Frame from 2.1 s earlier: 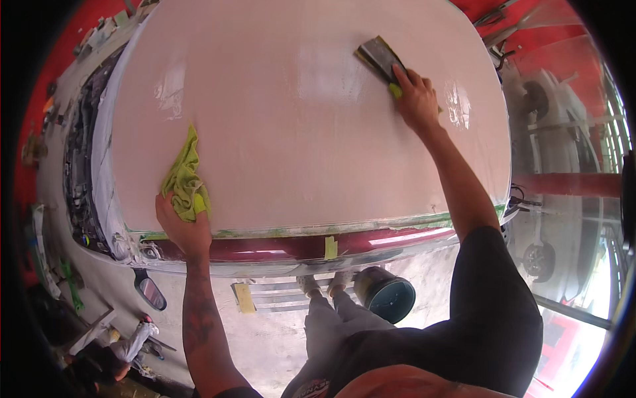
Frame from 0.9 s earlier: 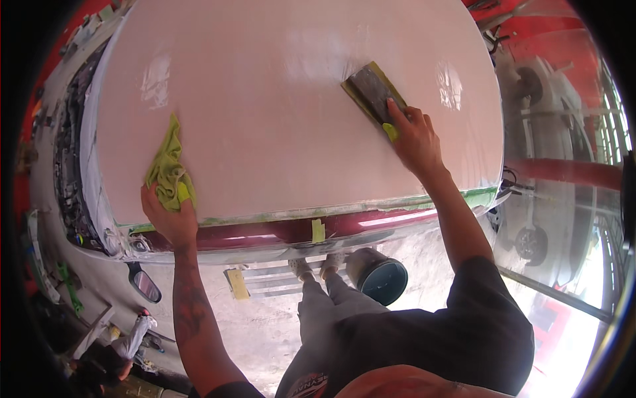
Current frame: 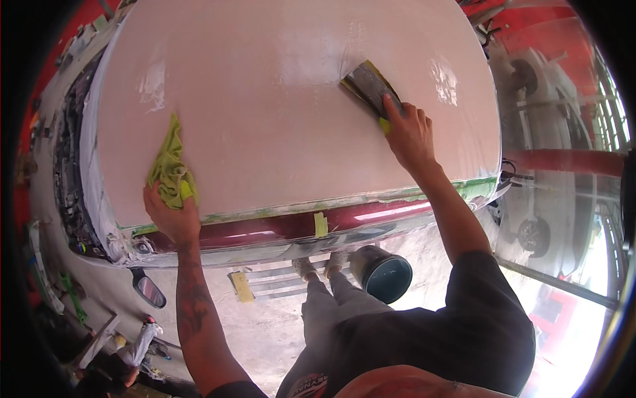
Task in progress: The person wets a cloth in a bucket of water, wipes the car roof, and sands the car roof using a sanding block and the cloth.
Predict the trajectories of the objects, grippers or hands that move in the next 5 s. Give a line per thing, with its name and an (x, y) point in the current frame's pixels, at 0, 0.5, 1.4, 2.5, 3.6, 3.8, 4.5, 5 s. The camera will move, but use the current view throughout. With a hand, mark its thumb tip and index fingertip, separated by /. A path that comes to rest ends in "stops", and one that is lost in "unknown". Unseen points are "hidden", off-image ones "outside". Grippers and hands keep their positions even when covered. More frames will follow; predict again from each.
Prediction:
dark sanding block with sandpaper: (376, 93) (364, 16) (342, 52) (337, 12) (319, 9) (318, 64) (321, 126) (294, 145)
right hand: (388, 130)/(387, 100) (384, 45)/(372, 24) (369, 68)/(358, 48) (365, 28)/(353, 11) (345, 29)/(330, 12) (346, 80)/(333, 61) (355, 136)/(327, 121) (330, 151)/(297, 140)

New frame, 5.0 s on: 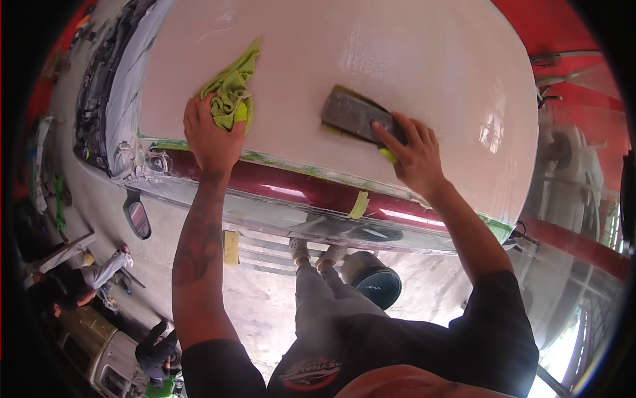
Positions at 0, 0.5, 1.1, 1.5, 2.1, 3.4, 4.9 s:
dark sanding block with sandpaper: (365, 118) (357, 137) (325, 129) (369, 156) (302, 136) (369, 147) (375, 78)
right hand: (394, 139)/(372, 114) (383, 154)/(361, 132) (370, 161)/(340, 144) (393, 178)/(366, 161) (355, 166)/(326, 150) (399, 163)/(378, 141) (403, 112)/(390, 86)

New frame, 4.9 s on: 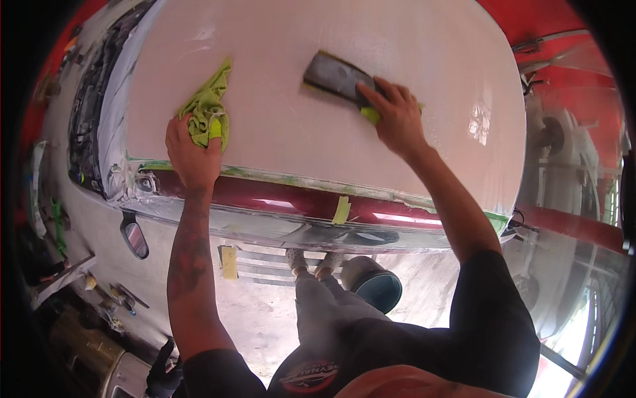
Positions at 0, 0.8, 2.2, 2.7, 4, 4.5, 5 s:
dark sanding block with sandpaper: (347, 82) (292, 68) (327, 64) (329, 29) (406, 11) (409, 31) (419, 51)
right hand: (379, 113)/(362, 88) (346, 74)/(305, 59) (357, 80)/(341, 59) (360, 52)/(343, 30) (416, 37)/(418, 19) (426, 57)/(426, 37) (436, 76)/(433, 54)

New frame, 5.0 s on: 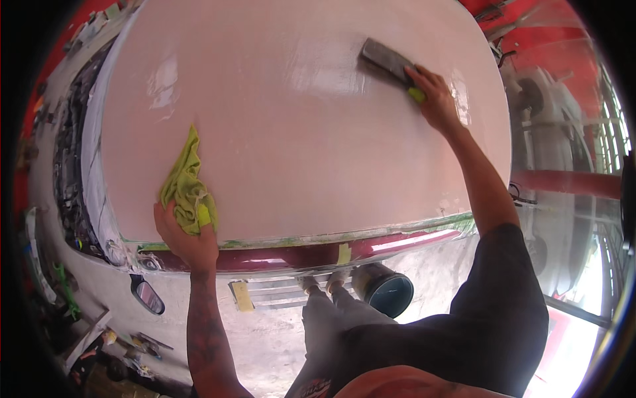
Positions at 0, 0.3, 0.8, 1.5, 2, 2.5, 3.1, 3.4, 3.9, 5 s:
dark sanding block with sandpaper: (392, 65) (382, 66) (350, 35) (308, 141) (280, 126) (276, 110) (287, 114) (280, 11) (298, 2) (305, 64)
left hand: (198, 209)/(169, 201) (199, 208)/(169, 200) (199, 208)/(170, 200) (205, 208)/(175, 199) (215, 207)/(181, 193) (219, 205)/(182, 192) (215, 208)/(182, 193) (212, 207)/(179, 196) (208, 208)/(177, 199) (199, 205)/(169, 194)
right hand: (413, 88)/(408, 66) (414, 95)/(400, 73) (381, 63)/(367, 42) (343, 150)/(321, 130) (313, 136)/(293, 114) (310, 121)/(289, 101) (324, 124)/(301, 104) (312, 31)/(296, 13) (331, 25)/(315, 4) (348, 98)/(328, 78)

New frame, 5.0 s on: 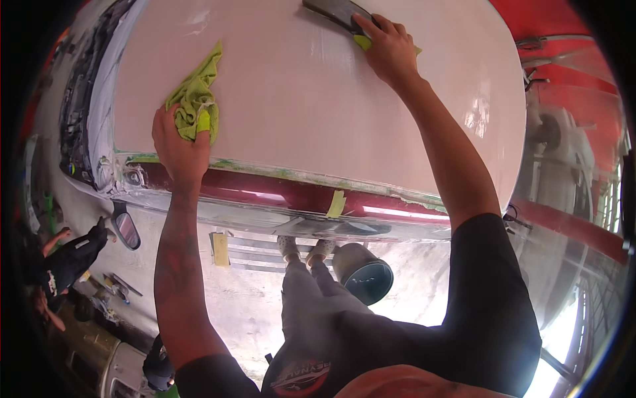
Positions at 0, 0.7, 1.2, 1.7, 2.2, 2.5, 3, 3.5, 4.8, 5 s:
lime green cloth: (196, 99) (198, 96) (201, 96) (202, 104) (215, 114) (215, 120) (213, 118) (212, 116) (193, 96) (191, 97)
dark sanding block with sandpaper: (343, 15) (337, 128) (315, 129) (387, 164) (359, 164) (260, 134) (260, 136) (274, 76) (394, 151) (414, 51)
right hand: (376, 56)/(361, 31) (366, 146)/(348, 125) (344, 148)/(319, 133) (400, 182)/(381, 169) (378, 183)/(353, 176) (317, 164)/(287, 155) (319, 164)/(285, 154) (311, 94)/(282, 77) (415, 173)/(410, 152) (429, 86)/(429, 66)

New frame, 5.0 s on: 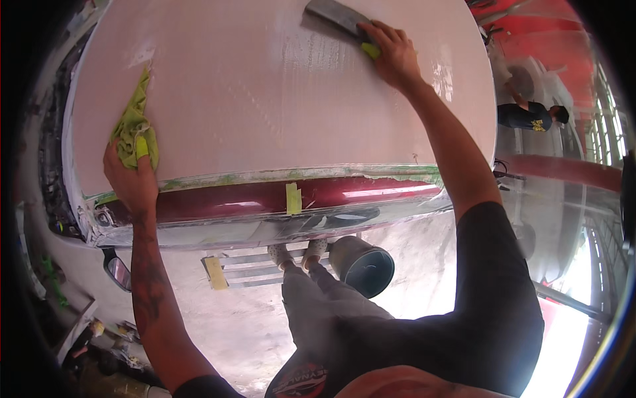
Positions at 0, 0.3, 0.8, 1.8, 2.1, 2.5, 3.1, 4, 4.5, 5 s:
lime green cloth: (134, 129) (134, 130) (135, 131) (137, 130) (138, 128) (136, 125) (300, 243) (352, 251) (376, 274) (485, 234)
dark sanding block with sandpaper: (342, 20) (331, 106) (324, 110) (280, 114) (236, 16) (292, 121) (386, 303) (329, 261) (350, 284) (374, 325)
right hand: (369, 52)/(362, 30) (366, 126)/(352, 103) (366, 121)/(345, 99) (323, 122)/(296, 103) (273, 36)/(253, 17) (334, 150)/(309, 131) (395, 308)/(384, 297) (341, 254)/(337, 252) (359, 284)/(355, 278) (382, 324)/(374, 319)

